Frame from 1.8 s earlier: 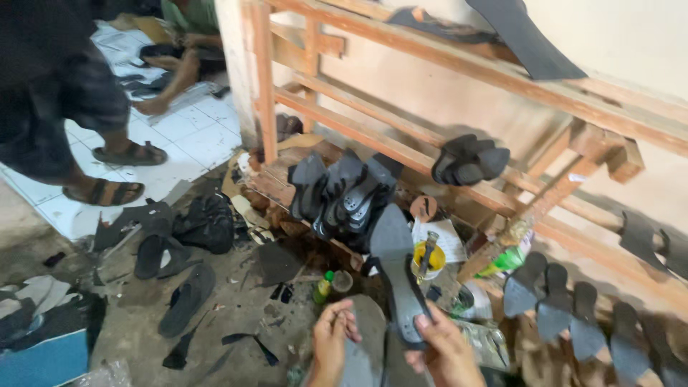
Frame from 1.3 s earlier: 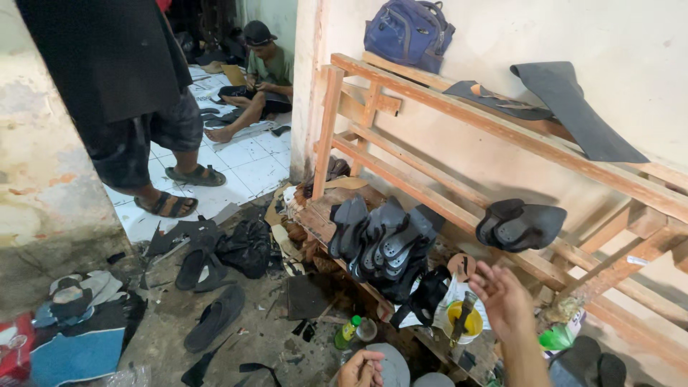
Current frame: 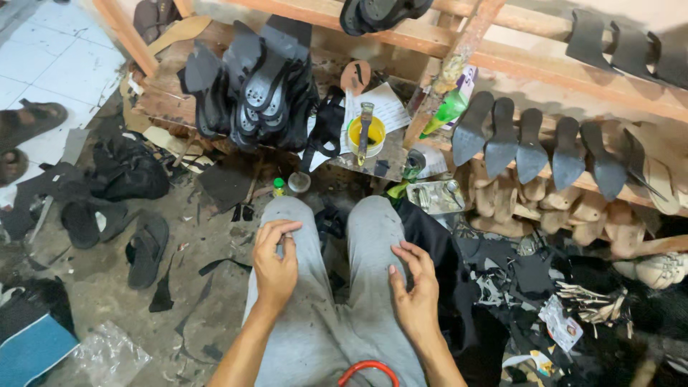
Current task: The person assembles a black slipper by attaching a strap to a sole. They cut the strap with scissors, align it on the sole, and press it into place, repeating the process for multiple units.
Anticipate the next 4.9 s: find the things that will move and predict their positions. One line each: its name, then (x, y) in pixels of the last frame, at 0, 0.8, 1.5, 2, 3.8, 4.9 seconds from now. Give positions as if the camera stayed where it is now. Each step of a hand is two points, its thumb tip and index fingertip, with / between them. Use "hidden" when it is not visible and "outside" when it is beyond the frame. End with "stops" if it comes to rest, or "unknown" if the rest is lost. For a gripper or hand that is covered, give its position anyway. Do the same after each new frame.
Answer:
long black strap: hidden (368, 229) (481, 236) (494, 277) outside (636, 185)
left hand: (289, 236)/(298, 224) (301, 204)/(306, 198) (417, 255)/(413, 255) (306, 222)/(300, 226) (342, 220)/(351, 211) (370, 206)/(370, 179)
right hand: (391, 271)/(395, 249) (375, 253)/(376, 241) (574, 235)/(565, 244) outside outside outside

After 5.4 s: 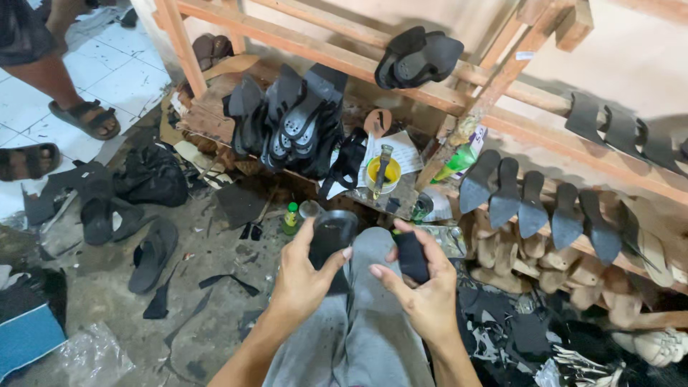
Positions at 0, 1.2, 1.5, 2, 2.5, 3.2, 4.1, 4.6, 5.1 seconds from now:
long black strap: (411, 256) (444, 231) (427, 264) (394, 294) (387, 296) (420, 267) (463, 251) (393, 248) (376, 262)
black pointed shoe sole: (332, 247) (371, 275) (358, 274) (351, 295) (352, 309) (350, 291) (331, 239) (313, 256) (323, 266)
left hand: (346, 252)/(334, 226) (357, 278)/(369, 261) (348, 281)/(362, 261) (361, 295)/(356, 283) (364, 298)/(353, 292) (357, 297)/(356, 285) (323, 292)/(349, 276) (315, 255)/(294, 239) (321, 254)/(311, 230)
right hand: (378, 271)/(397, 233) (426, 233)/(426, 228) (400, 261)/(404, 251) (392, 261)/(397, 252) (381, 265)/(387, 257) (387, 275)/(390, 270) (439, 242)/(426, 245) (395, 260)/(384, 247) (365, 267)/(367, 250)

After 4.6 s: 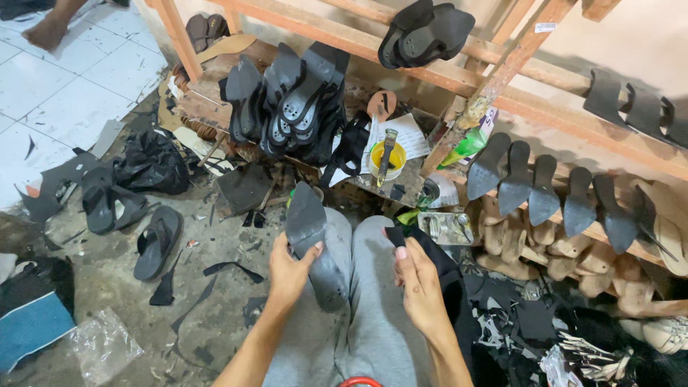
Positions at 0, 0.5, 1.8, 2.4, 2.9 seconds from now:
long black strap: (397, 238) (379, 254) (376, 267) (353, 255) (362, 263)
black pointed shoe sole: (315, 245) (325, 257) (332, 265) (325, 255) (323, 248)
left hand: (317, 244)/(296, 228) (323, 245)/(312, 220) (342, 252)/(321, 221) (315, 237)/(334, 228) (309, 228)/(346, 231)
right hand: (400, 251)/(388, 237) (368, 259)/(370, 242) (354, 258)/(358, 251) (334, 265)/(361, 219) (341, 270)/(355, 231)

